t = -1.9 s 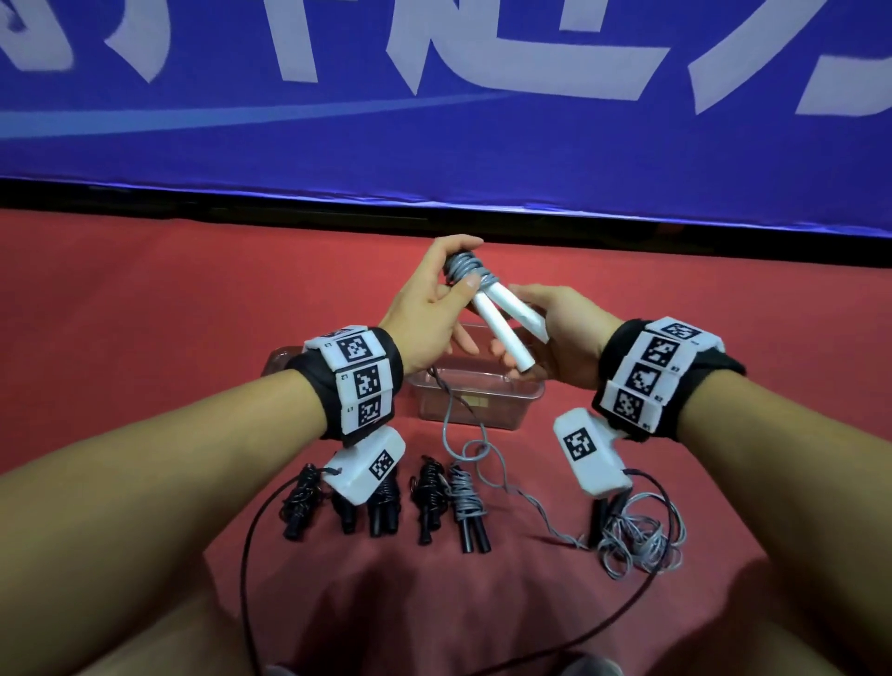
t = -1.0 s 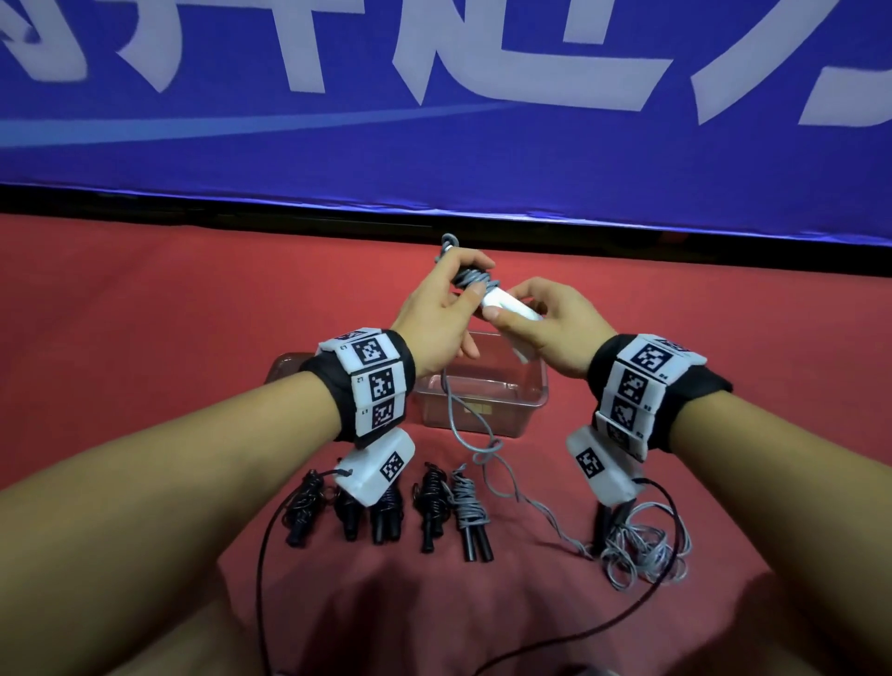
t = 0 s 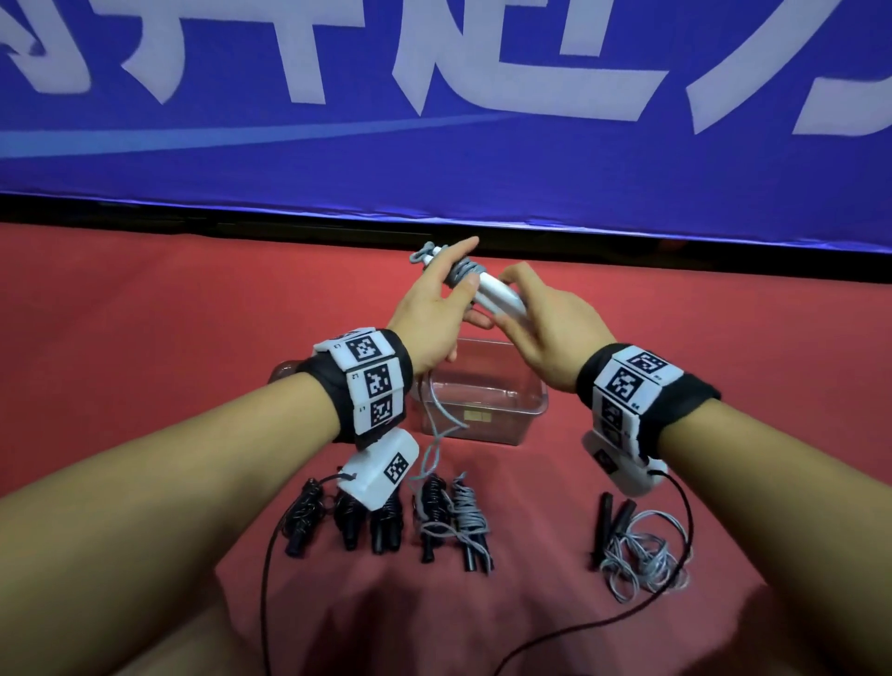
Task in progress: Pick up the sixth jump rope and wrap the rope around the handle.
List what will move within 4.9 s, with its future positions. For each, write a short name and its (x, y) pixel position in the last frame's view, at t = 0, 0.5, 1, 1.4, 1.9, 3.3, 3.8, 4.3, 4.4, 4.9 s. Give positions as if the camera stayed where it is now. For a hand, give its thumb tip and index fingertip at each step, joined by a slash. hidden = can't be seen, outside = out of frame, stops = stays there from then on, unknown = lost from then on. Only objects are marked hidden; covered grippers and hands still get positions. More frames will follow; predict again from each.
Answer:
grey jump rope with white handles: (478, 282) (473, 299) (474, 294) (480, 298) (496, 267) (492, 270) (481, 275) (493, 275) (485, 278) (487, 284)
left hand: (477, 273)/(482, 238) (467, 285)/(475, 270) (467, 293)/(474, 253) (471, 295)/(488, 279) (473, 285)/(406, 240) (472, 284)/(457, 260) (475, 264)/(464, 253) (479, 269)/(463, 269) stops
right hand: (495, 313)/(503, 286) (502, 295)/(481, 340) (491, 314)/(506, 314) (496, 292)/(486, 321) (524, 259)/(488, 296) (510, 275)/(495, 309) (484, 289)/(488, 314) (482, 310)/(519, 294) (475, 318)/(513, 301) (508, 285)/(476, 323)

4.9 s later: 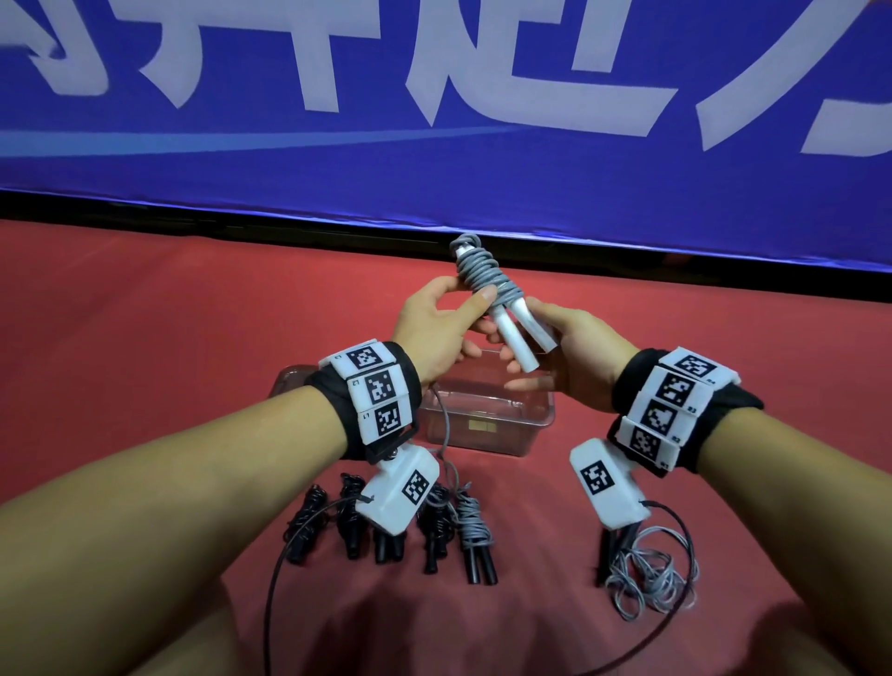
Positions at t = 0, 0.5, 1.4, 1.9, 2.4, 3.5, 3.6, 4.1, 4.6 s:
left hand: (489, 284)/(481, 282) (496, 310)/(482, 295) (500, 286)/(498, 309) (493, 287)/(490, 312) (490, 290)/(484, 309) (497, 298)/(487, 312) (497, 305)/(492, 315) (503, 298)/(496, 310) (495, 294)/(487, 305)
right hand: (523, 297)/(490, 335) (524, 287)/(511, 317) (531, 297)/(496, 321) (522, 292)/(496, 329) (498, 316)/(517, 316) (524, 289)/(506, 326) (524, 295)/(521, 327) (499, 331)/(534, 317) (524, 301)/(513, 313)

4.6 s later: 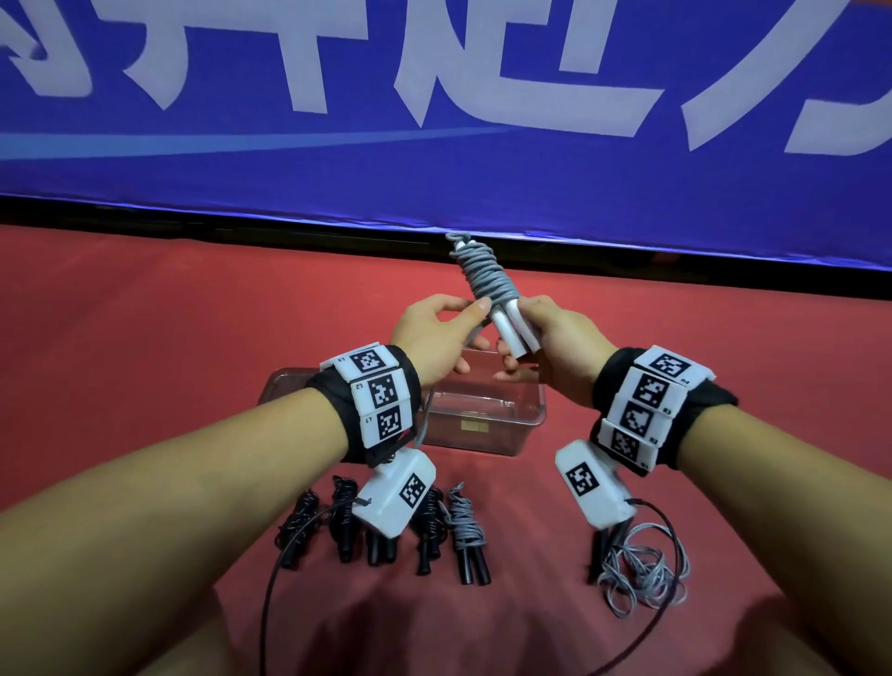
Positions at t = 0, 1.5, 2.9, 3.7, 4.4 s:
grey jump rope with white handles: (496, 294) (502, 285) (487, 287) (484, 298) (476, 302)
left hand: (483, 294)/(476, 305) (481, 292)/(483, 323) (477, 294)/(480, 323) (483, 284)/(491, 316) (484, 290)/(494, 321)
right hand: (512, 301)/(501, 313) (526, 293)/(498, 324) (503, 314)/(521, 305) (511, 293)/(490, 328) (487, 326)/(512, 323)

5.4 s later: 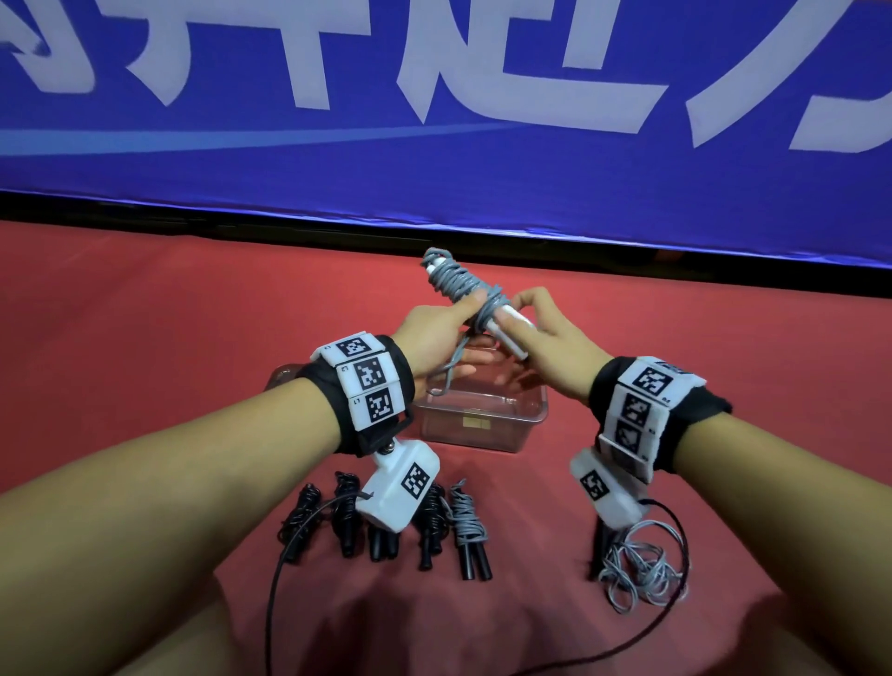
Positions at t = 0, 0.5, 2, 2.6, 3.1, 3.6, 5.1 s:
grey jump rope with white handles: (479, 300) (482, 292) (488, 324) stops
left hand: (484, 286)/(493, 318) (488, 295)/(493, 314) (495, 310)/(490, 310) (489, 327)/(485, 327) (492, 339)/(486, 333) (496, 331)/(482, 329) (467, 312)/(467, 314)
right hand: (494, 309)/(508, 315) (508, 297)/(511, 274) (502, 306)/(496, 310) (495, 328)/(498, 316) (492, 330)/(500, 320) (497, 331)/(500, 323) (493, 347)/(500, 331)

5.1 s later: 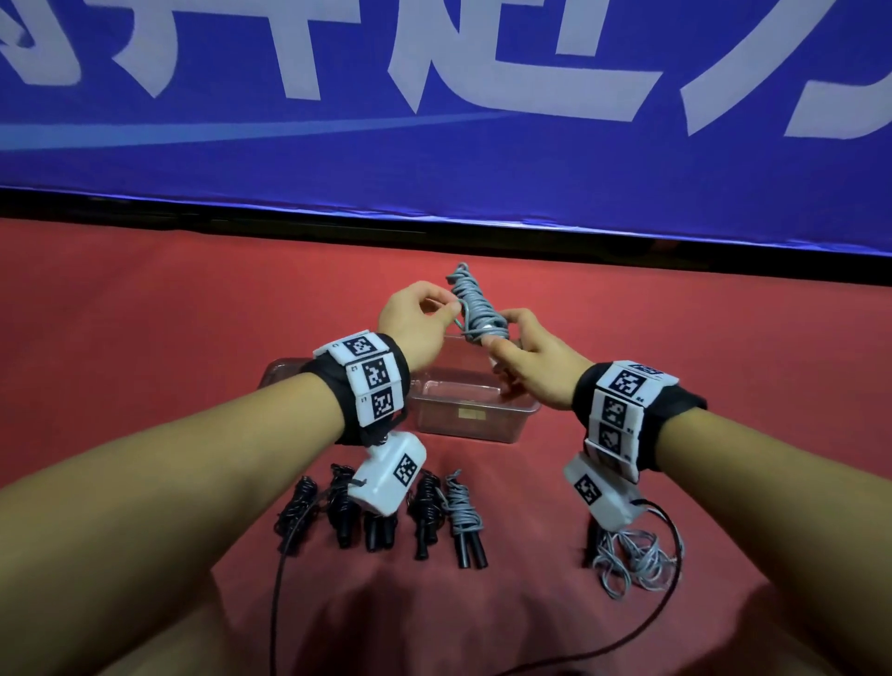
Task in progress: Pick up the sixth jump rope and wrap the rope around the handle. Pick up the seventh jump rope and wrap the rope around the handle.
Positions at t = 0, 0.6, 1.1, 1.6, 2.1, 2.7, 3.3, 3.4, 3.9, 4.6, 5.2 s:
grey jump rope with white handles: (481, 315) (511, 387) (526, 490) (535, 504) (492, 505) stops
grey jump rope with black handles: (629, 557) (629, 557) (629, 557) (629, 557) (603, 484) (567, 432) (539, 326) (519, 307) (443, 283) (438, 290) (473, 284)
left hand: (457, 303)/(458, 304) (504, 368)/(496, 361) (523, 475)/(526, 469) (523, 484)/(525, 485) (541, 496)/(544, 503) (527, 460)/(531, 467) (515, 270)/(513, 307) (503, 254)/(514, 299) (467, 295)/(476, 282) (468, 317)/(470, 310) (465, 289)/(461, 278)
right hand: (483, 337)/(491, 321) (496, 406)/(514, 371) (518, 505)/(526, 471) (544, 504)/(553, 498) (578, 546)/(603, 501) (543, 461)/(568, 455) (498, 305)/(480, 309) (482, 281)/(467, 291) (453, 254)/(433, 280) (463, 308)/(449, 294) (476, 306)/(486, 321)

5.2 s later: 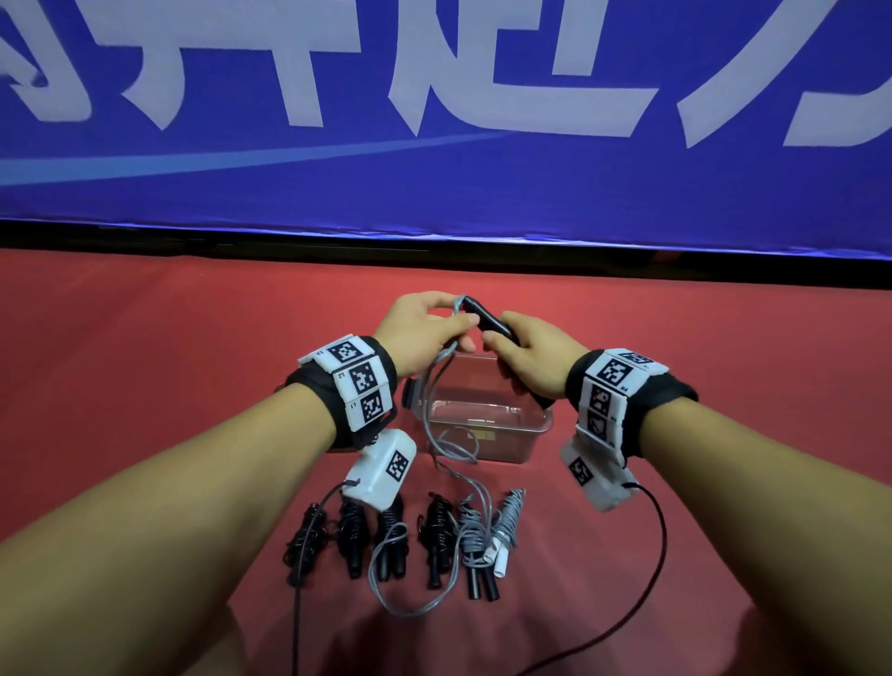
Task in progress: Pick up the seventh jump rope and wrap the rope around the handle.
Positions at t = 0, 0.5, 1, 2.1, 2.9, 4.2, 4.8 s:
grey jump rope with black handles: (488, 326) (490, 332) (481, 328) (486, 317) (498, 316) (481, 299) (478, 313)
left hand: (473, 314)/(468, 303) (486, 301)/(482, 325) (477, 298)/(467, 317) (476, 307)/(472, 301) (476, 287)/(460, 271) (469, 273)/(466, 254) (465, 295)/(454, 288)
right hand: (484, 331)/(495, 345) (476, 358)/(484, 353) (473, 336)/(473, 310) (482, 327)/(469, 270) (492, 309)/(472, 284) (474, 301)/(463, 255) (483, 344)/(477, 262)

